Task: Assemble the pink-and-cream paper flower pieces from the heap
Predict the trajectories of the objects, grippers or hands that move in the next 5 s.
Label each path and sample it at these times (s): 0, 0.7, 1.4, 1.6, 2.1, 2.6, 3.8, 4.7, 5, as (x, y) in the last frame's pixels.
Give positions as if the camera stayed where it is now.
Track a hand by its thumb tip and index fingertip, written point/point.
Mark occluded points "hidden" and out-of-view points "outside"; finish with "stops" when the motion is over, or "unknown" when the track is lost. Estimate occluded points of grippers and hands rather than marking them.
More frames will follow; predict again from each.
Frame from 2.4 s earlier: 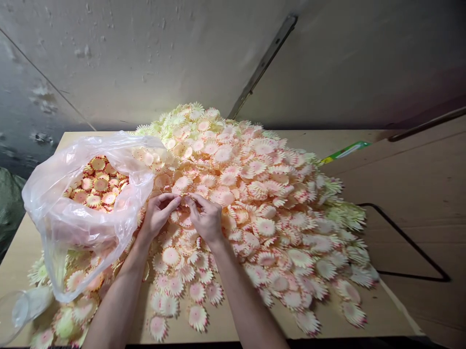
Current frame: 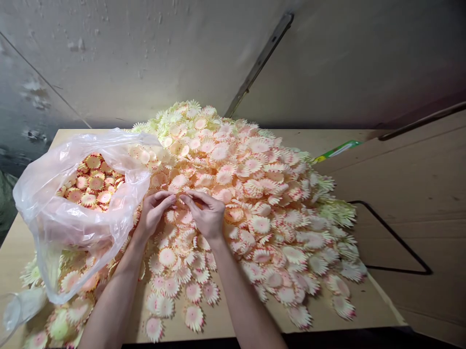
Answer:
right hand: (183, 197)/(183, 194) (184, 195)/(182, 206) (183, 196)/(185, 195) (182, 198)/(185, 194) (184, 196)/(179, 197) (221, 186)/(216, 188) (183, 197)/(179, 204) (207, 188)/(204, 188) (205, 190)/(208, 181)

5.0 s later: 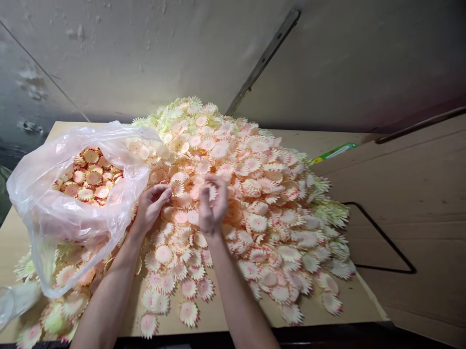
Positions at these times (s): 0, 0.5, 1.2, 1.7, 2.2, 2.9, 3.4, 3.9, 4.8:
stack of pink-and-cream paper flower pieces: (173, 190) (179, 193) (180, 194) (177, 193) (178, 194) (182, 194) (183, 195) (180, 195) (177, 193)
left hand: (171, 192)/(171, 192) (176, 196)/(177, 194) (176, 195)/(177, 193) (175, 195)/(175, 193) (175, 193)/(173, 194) (179, 198)/(177, 197) (179, 198)/(176, 198) (180, 198)/(176, 200) (177, 197)/(172, 190)
right hand: (205, 187)/(207, 178) (183, 194)/(179, 193) (185, 192)/(182, 202) (181, 193)/(179, 191) (183, 194)/(178, 193) (183, 192)/(180, 192) (182, 193)/(187, 186) (183, 193)/(181, 192) (183, 193)/(176, 193)

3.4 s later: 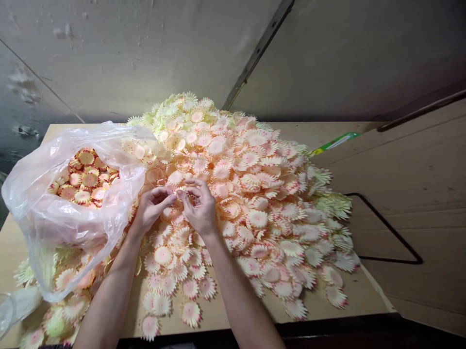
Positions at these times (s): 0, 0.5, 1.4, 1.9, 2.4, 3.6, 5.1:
stack of pink-and-cream paper flower pieces: (180, 194) (177, 194) (174, 192) stops
left hand: (176, 197)/(173, 197) (177, 197)/(173, 199) (173, 196)/(169, 189) (174, 196)/(166, 189) (173, 193)/(166, 189) (172, 194)/(161, 186) (171, 194)/(157, 194)
right hand: (179, 192)/(183, 184) (179, 192)/(178, 191) (180, 191)/(173, 192) (178, 194)/(171, 187) (176, 195)/(167, 192) (179, 193)/(174, 191) (193, 186)/(189, 187)

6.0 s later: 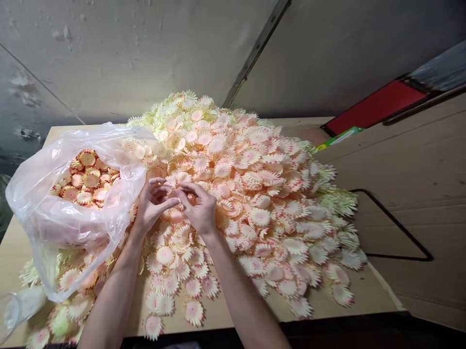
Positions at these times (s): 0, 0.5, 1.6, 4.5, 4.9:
stack of red-tipped paper flower pieces: hidden hidden hidden (141, 179) (173, 185)
left hand: (178, 201)/(165, 185) (175, 192)/(167, 186) (168, 189)/(171, 192) (160, 187)/(162, 176) (176, 194)/(170, 177)
right hand: (179, 192)/(178, 186) (175, 195)/(176, 186) (173, 196)/(176, 188) (141, 177)/(137, 175) (178, 188)/(175, 185)

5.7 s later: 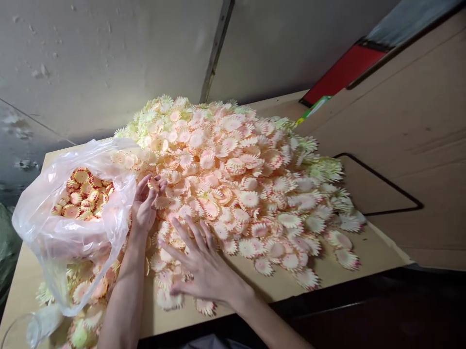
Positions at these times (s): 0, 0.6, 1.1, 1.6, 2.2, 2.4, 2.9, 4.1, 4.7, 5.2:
stack of red-tipped paper flower pieces: (155, 185) (151, 188) (153, 191) (152, 189) (163, 190) (167, 188) (167, 187) (170, 191) (168, 191) (165, 186)
pink-and-cream paper flower: (206, 304) (207, 292) stops
left hand: (154, 189)/(151, 177) (149, 188)/(151, 186) (151, 188)/(154, 186) (152, 188)/(152, 187) (160, 191)/(160, 189) (157, 189)/(159, 188) (169, 195)/(163, 181) (172, 199)/(167, 186) (170, 196)/(166, 184) (162, 189)/(155, 182)
right hand: (171, 287)/(161, 239) (177, 193)/(177, 180) (170, 174)/(167, 180) (164, 188)/(162, 196) (160, 206)/(159, 185) (169, 195)/(168, 184) (173, 187)/(162, 189) (173, 186)/(173, 192) (172, 188)/(172, 193) (173, 184)/(174, 191)

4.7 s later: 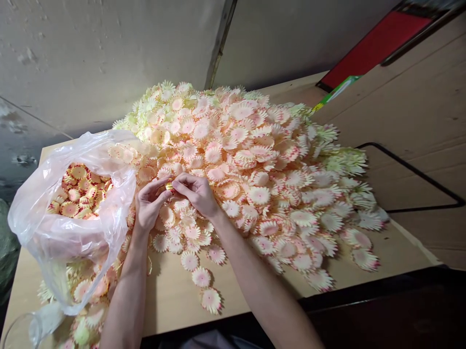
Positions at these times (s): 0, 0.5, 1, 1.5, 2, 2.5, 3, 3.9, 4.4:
stack of red-tipped paper flower pieces: (169, 187) (165, 182) (166, 185) (160, 187) (163, 191) (160, 192) (164, 188) (172, 185) (167, 188)
left hand: (171, 193)/(166, 180) (162, 186)/(155, 178) (166, 187)/(159, 181) (154, 184)/(146, 182) (159, 186)/(161, 184) (153, 185)/(161, 194) (165, 187)/(161, 186) (169, 189)/(165, 188) (174, 192)/(165, 185)
right hand: (173, 184)/(173, 190) (174, 181)/(176, 188) (170, 186)/(172, 192) (168, 192)/(167, 195) (168, 188)/(169, 188) (169, 188)/(169, 175) stops

